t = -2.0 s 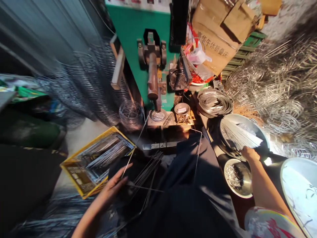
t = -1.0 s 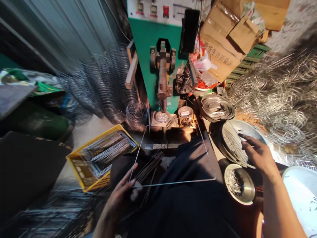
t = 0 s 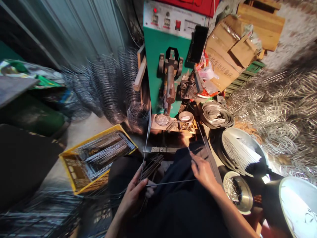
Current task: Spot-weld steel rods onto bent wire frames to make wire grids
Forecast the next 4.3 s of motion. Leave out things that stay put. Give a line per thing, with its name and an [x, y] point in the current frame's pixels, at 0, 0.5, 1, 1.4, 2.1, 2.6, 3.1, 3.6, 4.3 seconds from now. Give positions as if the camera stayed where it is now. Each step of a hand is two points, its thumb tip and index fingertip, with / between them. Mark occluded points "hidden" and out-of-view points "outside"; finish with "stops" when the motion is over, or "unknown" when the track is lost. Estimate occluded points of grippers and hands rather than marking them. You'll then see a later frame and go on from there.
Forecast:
rectangular bent wire frame: [176, 151] [176, 151] [175, 150] [175, 148] [175, 147] [172, 136] [165, 103] [162, 99] [163, 104]
straight steel rod: [191, 151] [176, 155] [175, 153] [175, 150] [174, 148] [173, 138] [163, 102] [162, 97] [161, 102]
left hand: [150, 178]/[144, 163] [148, 181]/[141, 167] [144, 187]/[138, 170] [145, 184]/[138, 169] [144, 182]/[137, 168] [146, 165]/[139, 152] [144, 122]/[137, 113] [143, 116]/[137, 108] [143, 125]/[136, 116]
right hand: [192, 163]/[185, 153] [181, 183]/[176, 163] [182, 187]/[174, 167] [181, 183]/[174, 165] [181, 181]/[174, 164] [176, 164]/[172, 149] [172, 121]/[173, 110] [171, 112]/[172, 106] [188, 111]/[187, 114]

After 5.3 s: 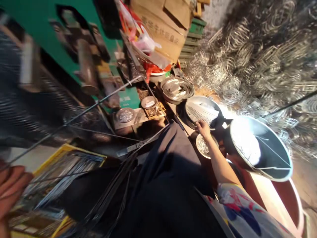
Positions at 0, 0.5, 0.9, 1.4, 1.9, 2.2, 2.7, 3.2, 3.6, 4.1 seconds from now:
rectangular bent wire frame: hidden hidden [119, 123] [109, 123] [107, 122] [103, 123] [103, 121] [99, 119] [98, 118] [99, 117]
small metal pin: hidden hidden hidden [125, 126] [119, 122] [109, 121] [109, 119] [107, 116] [105, 113] [107, 113]
right hand: [194, 124]/[194, 125] [205, 139]/[206, 139] unknown

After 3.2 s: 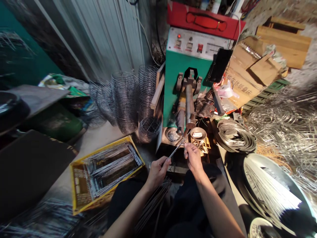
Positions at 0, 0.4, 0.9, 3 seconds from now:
left hand: [170, 159]/[169, 167] [170, 156]/[169, 163] [172, 154]/[171, 162] [108, 189]/[107, 193]
right hand: [185, 144]/[184, 147] [185, 141]/[184, 145] [187, 141]/[188, 148] [173, 202]/[173, 204]

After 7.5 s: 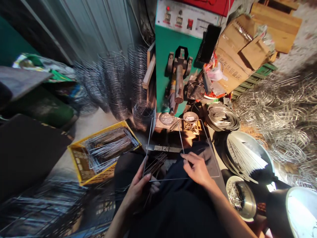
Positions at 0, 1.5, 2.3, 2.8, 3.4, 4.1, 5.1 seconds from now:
rectangular bent wire frame: [181, 148] [179, 149] [181, 149] [180, 147] [177, 131] [169, 98] [170, 99]
straight steel rod: [182, 145] [180, 149] [181, 149] [180, 148] [179, 134] [169, 97] [170, 98]
left hand: [153, 173]/[146, 160] [148, 181]/[140, 165] [151, 183]/[143, 165] [150, 179]/[142, 163] [152, 159]/[144, 144] [150, 115]/[142, 107] [151, 115]/[143, 107]
right hand: [186, 161]/[180, 156] [186, 181]/[179, 165] [187, 184]/[181, 167] [186, 181]/[180, 164] [181, 160]/[178, 146] [177, 114]/[179, 109] [178, 114]/[178, 108]

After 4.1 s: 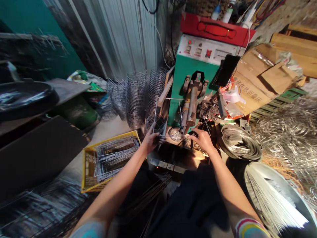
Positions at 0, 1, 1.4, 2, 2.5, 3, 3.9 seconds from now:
rectangular bent wire frame: [182, 118] [183, 119] [183, 120] [183, 120] [183, 119] [183, 120] [182, 168]
straight steel rod: [181, 117] [182, 118] [183, 118] [183, 118] [183, 117] [183, 119] [182, 171]
left hand: [160, 134]/[155, 124] [161, 134]/[155, 124] [161, 134]/[156, 124] [161, 133]/[156, 123] [162, 132]/[157, 122] [162, 133]/[158, 123] [146, 198]/[143, 175]
right hand: [188, 136]/[190, 129] [188, 136]/[190, 129] [188, 138]/[186, 129] [188, 138]/[186, 130] [188, 137]/[186, 130] [208, 130]/[207, 131] [216, 197]/[211, 191]

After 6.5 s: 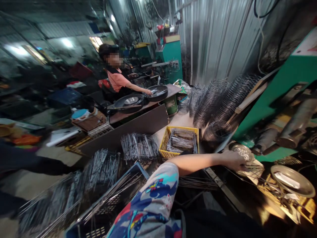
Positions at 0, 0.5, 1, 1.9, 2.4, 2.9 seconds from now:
rectangular bent wire frame: [248, 170] [235, 168] [241, 167] [254, 178] [254, 170] [248, 160]
small metal pin: hidden hidden hidden outside [268, 178] [259, 164]
left hand: [250, 170]/[245, 167] [243, 161]/[239, 162] [240, 161]/[234, 165] [249, 170]/[239, 171] [241, 167]/[234, 170] [233, 159]/[227, 164]

